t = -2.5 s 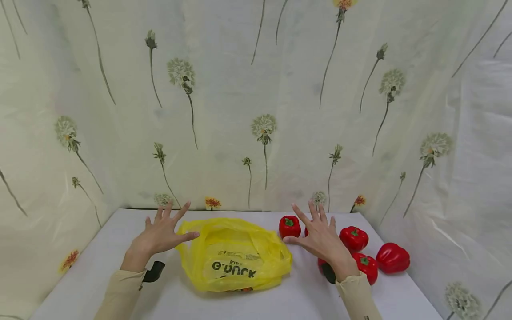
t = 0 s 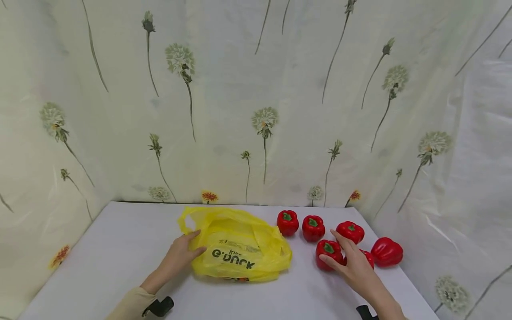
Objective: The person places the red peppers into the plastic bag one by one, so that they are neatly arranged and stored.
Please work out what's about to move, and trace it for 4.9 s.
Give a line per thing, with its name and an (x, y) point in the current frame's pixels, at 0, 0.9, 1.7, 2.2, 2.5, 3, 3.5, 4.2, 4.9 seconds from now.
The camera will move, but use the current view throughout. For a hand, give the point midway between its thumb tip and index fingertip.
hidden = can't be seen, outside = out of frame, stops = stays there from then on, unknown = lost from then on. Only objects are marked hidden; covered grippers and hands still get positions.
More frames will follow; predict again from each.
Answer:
red bell pepper: (329, 255) (328, 254) (325, 254) (322, 256) stops
red bell pepper: (350, 233) (350, 233) (348, 232) (345, 213) stops
right hand: (332, 241) (331, 242) (332, 249) (330, 252) (329, 254) stops

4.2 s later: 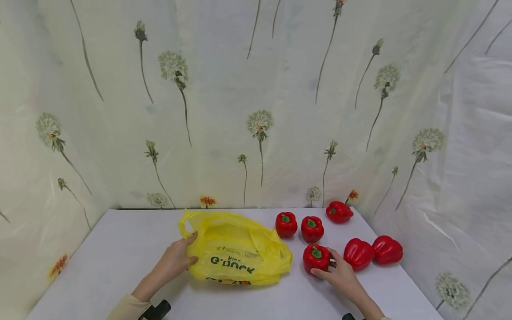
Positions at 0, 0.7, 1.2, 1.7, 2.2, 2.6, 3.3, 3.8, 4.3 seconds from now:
red bell pepper: (317, 259) (317, 259) (317, 259) (316, 257) (310, 246) (297, 238) (271, 230) (249, 224) (231, 227)
right hand: (325, 255) (325, 255) (326, 254) (325, 253) (320, 241) (310, 233) (282, 225) (260, 220) (242, 221)

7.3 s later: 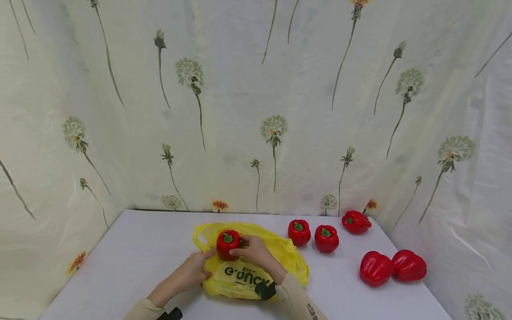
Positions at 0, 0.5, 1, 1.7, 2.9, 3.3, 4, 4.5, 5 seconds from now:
left hand: (227, 258) (230, 263) (226, 274) (225, 275) (222, 266) stops
right hand: (244, 241) (242, 241) (242, 248) (243, 249) (243, 251) (246, 250) (253, 242) (257, 244) (278, 248)

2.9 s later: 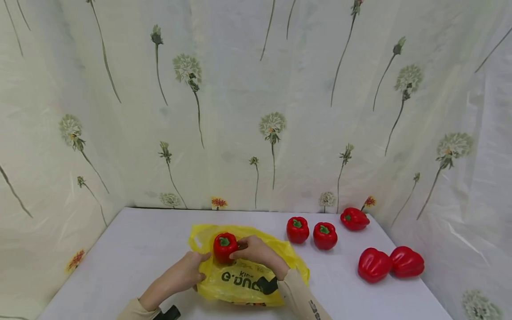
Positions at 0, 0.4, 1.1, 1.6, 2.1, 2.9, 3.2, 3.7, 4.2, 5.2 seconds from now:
right hand: (242, 248) (244, 247) (251, 240) (256, 241) (276, 245) (318, 222) (338, 222) (354, 220) (344, 225) (338, 227)

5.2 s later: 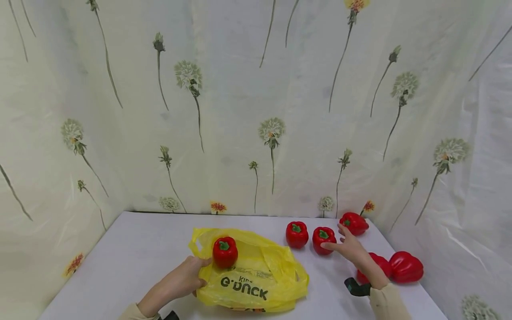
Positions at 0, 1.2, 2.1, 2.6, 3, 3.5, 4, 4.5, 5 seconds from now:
red bell pepper: (324, 240) (324, 240) (328, 237) (328, 232) (320, 231) (311, 232) (294, 238) (275, 239) (265, 237)
right hand: (337, 231) (332, 235) (339, 233) (339, 228) (329, 226) (319, 228) (302, 233) (284, 233) (275, 232)

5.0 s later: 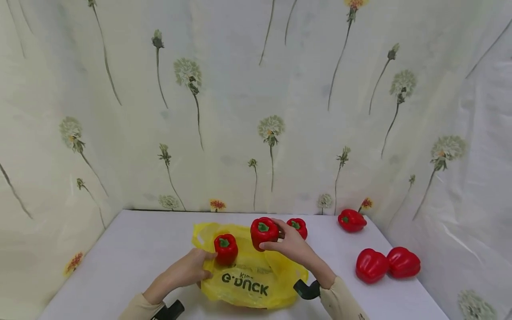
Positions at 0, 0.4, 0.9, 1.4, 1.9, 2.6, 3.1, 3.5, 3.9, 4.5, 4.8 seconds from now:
red bell pepper: (265, 234) (259, 235) (258, 237) (257, 238) (255, 241) (252, 246) stops
right hand: (275, 229) (270, 230) (267, 232) (266, 233) (265, 236) (261, 241) (260, 243) (260, 243) (261, 244) (267, 238) (269, 232)

